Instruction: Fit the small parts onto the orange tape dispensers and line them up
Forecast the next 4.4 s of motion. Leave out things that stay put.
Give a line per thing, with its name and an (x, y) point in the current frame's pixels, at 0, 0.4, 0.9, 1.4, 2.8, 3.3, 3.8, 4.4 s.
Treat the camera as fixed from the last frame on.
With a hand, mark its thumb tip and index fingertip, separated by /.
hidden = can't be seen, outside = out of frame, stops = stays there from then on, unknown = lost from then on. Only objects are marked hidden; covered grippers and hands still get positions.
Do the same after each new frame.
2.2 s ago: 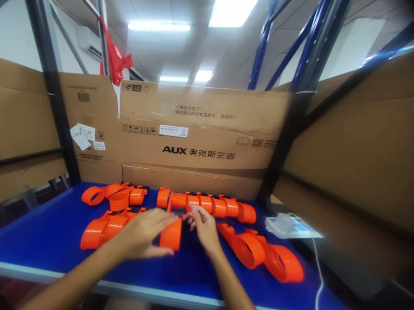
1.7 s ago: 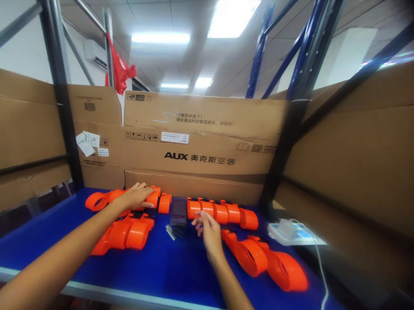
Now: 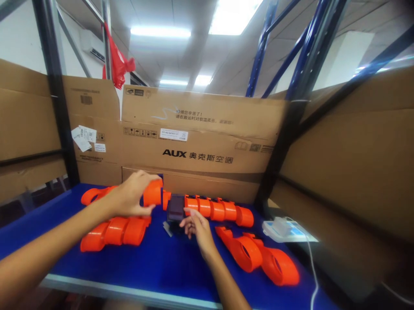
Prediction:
orange tape dispenser: (152, 192) (181, 235) (178, 233) (177, 241) hidden hidden (156, 239) (168, 240)
left hand: (150, 204)/(160, 177) (176, 256)/(192, 230) (178, 208)/(180, 204) (178, 213)/(179, 212) unknown
right hand: (191, 211)/(184, 210) (186, 216)/(185, 209) (187, 215)/(185, 212) (186, 221)/(186, 228) (185, 220)/(189, 221) (160, 234)/(162, 231) (163, 254)/(161, 245) (186, 219)/(182, 209)

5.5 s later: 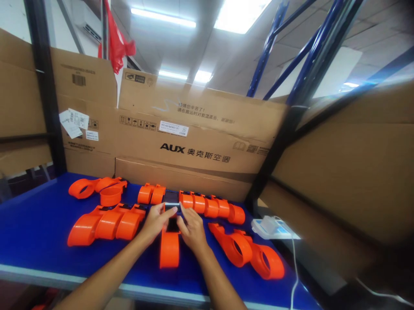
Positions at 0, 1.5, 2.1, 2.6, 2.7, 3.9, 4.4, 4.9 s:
orange tape dispenser: (169, 242) (168, 240) (163, 243) (162, 237) (163, 237) (175, 241) (153, 223) hidden
left hand: (176, 207)/(175, 211) (175, 207)/(174, 209) (173, 205)/(174, 211) (168, 201)/(167, 207) (168, 201)/(168, 207) (174, 208)/(176, 202) (156, 194)/(161, 198) unknown
right hand: (180, 215)/(178, 200) (179, 218)/(177, 205) (186, 212)/(182, 212) (191, 216)/(189, 215) (190, 219)/(187, 217) (183, 212)/(182, 204) (182, 215)/(182, 211) (178, 218)/(176, 213)

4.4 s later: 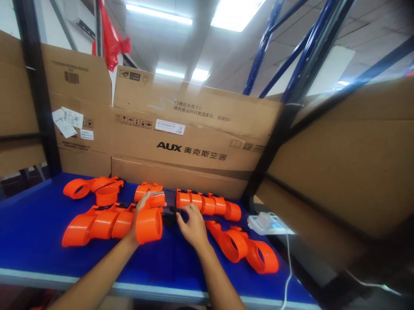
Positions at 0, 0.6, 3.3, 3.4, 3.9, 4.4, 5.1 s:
orange tape dispenser: (149, 221) hidden (161, 221) (161, 218) (171, 208) (127, 184) (130, 193)
right hand: (179, 213)/(179, 209) (175, 216)/(173, 211) (177, 212)/(170, 201) (172, 220)/(168, 202) (186, 210)/(178, 198) (195, 203)/(181, 200) (196, 202)/(182, 203)

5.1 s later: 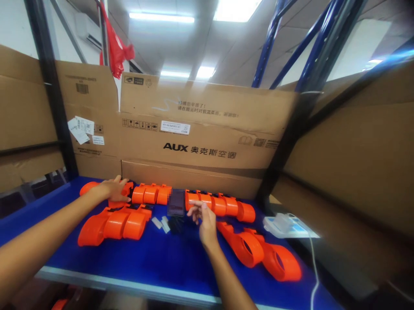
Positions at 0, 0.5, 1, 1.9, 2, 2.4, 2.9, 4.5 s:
orange tape dispenser: (119, 199) (122, 191) (146, 178) (184, 235) (181, 236) (175, 232) (178, 235) (161, 229)
left hand: (131, 197)/(130, 177) (131, 191)/(128, 176) (150, 183)/(149, 168) (185, 208)/(188, 199) (184, 210)/(186, 200) (176, 203)/(177, 198) (179, 205)/(179, 202) (166, 195)/(171, 202)
right hand: (204, 203)/(190, 204) (203, 203)/(189, 204) (197, 204)/(187, 202) (185, 209)/(184, 204) (183, 210)/(182, 205) (187, 210)/(185, 209) (187, 214)/(186, 215) (197, 220)/(194, 223)

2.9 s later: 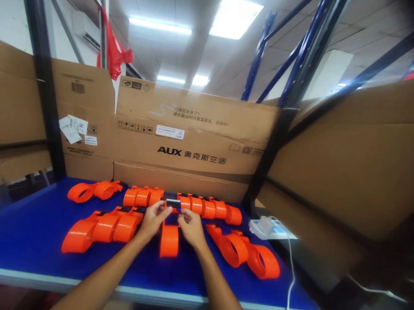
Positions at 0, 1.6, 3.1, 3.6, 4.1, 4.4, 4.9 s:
orange tape dispenser: (169, 235) (154, 230) hidden (161, 240) (170, 240) (168, 241) (167, 244)
left hand: (171, 207)/(171, 204) (158, 197)/(163, 204) unknown
right hand: (179, 216)/(177, 217) (188, 222)/(184, 225) (185, 228)/(190, 236) (185, 217)/(184, 218) (180, 216)/(181, 206) (180, 218)/(179, 210) (180, 219)/(178, 213)

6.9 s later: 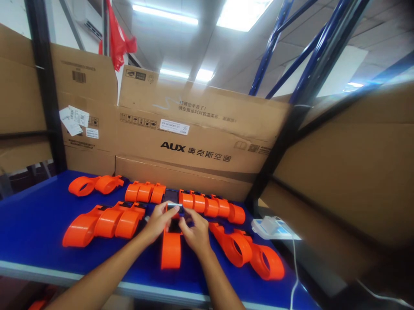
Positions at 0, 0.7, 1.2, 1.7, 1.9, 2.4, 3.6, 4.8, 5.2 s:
orange tape dispenser: (171, 244) (166, 239) (167, 239) (168, 241) (167, 243) (162, 231) (173, 242) (150, 219) (159, 224)
left hand: (178, 207)/(178, 210) (172, 201)/(172, 204) (172, 202)/(172, 203) (175, 204)/(176, 206) (177, 205)/(178, 209) (165, 195)/(169, 198) (181, 213)/(179, 207) (153, 187)/(157, 201) (160, 195)/(159, 201)
right hand: (183, 217)/(181, 208) (197, 210)/(197, 217) (197, 218)/(197, 220) (187, 213)/(186, 203) (180, 216)/(177, 204) (182, 217)/(183, 215) (186, 209)/(185, 208) (167, 223)/(166, 225) (174, 215)/(171, 209)

